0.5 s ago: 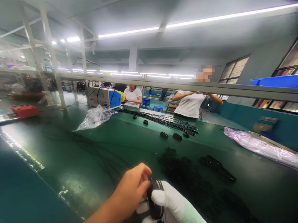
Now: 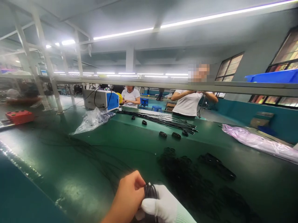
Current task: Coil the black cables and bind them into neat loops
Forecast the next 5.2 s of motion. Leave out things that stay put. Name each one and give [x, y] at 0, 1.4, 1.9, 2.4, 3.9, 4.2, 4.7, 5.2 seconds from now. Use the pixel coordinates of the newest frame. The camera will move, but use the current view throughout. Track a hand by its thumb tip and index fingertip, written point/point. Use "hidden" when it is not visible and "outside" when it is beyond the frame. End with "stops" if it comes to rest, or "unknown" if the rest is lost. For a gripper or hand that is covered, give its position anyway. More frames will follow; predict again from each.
black cable: [150, 195] [173, 179] [171, 178] [156, 191] [158, 192] [158, 193] [154, 184] [154, 184]
left hand: [147, 188]/[145, 189] [152, 173]/[149, 182] [147, 202]/[153, 193] [151, 211]/[155, 192] [149, 176]/[161, 174] [146, 175]/[158, 172] [152, 179]/[153, 171] [156, 186]/[150, 188]
right hand: [144, 203]/[140, 207] [172, 189]/[162, 180] [161, 190]/[158, 175] [150, 199]/[148, 168] [157, 190]/[150, 189] [159, 179]/[149, 184] [153, 177]/[146, 172] [152, 199]/[147, 184]

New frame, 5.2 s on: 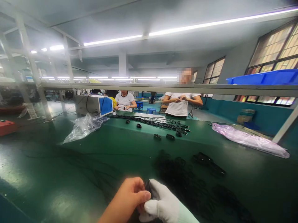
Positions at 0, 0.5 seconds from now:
left hand: [150, 193]/[145, 195] [135, 189]/[146, 182]

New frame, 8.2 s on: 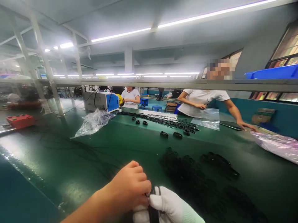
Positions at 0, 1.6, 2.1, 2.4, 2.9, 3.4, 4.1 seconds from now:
black cable: [154, 208] [159, 208] [163, 207] [159, 200] [159, 200] [154, 198] [192, 172]
left hand: [150, 196]/[144, 195] [148, 201]/[155, 200] [154, 200]/[165, 199] [152, 192]/[162, 194] [147, 185]/[154, 178] [148, 189]/[147, 188] [161, 191]/[164, 194]

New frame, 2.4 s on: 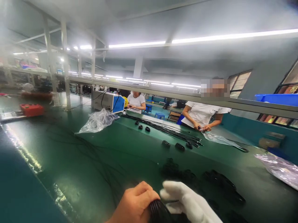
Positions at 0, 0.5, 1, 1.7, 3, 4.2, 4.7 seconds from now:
black cable: [159, 212] [159, 212] [153, 208] [194, 188] [171, 195] [171, 203] [158, 200]
left hand: [152, 202]/[162, 206] [147, 194]/[154, 187] [147, 198]/[146, 197] [158, 202]/[162, 206] [151, 221]/[155, 222] [158, 188]/[161, 180] [149, 187]/[156, 187]

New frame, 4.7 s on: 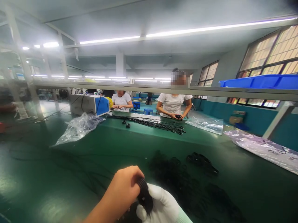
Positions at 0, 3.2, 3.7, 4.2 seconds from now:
black cable: [144, 195] [134, 138] stops
black cable: hidden [104, 168] [121, 164] outside
left hand: [135, 185]/[143, 183] [74, 147]/[75, 151] [98, 144]/[98, 148] [135, 194]/[137, 204]

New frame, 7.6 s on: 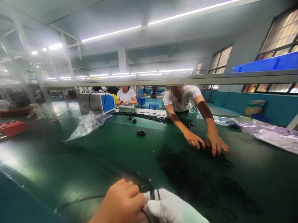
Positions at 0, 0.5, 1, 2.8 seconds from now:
black cable: [153, 197] [157, 201] [159, 183] hidden
right hand: [148, 207]/[140, 211] [161, 190]/[154, 187] [152, 182]/[148, 178] unknown

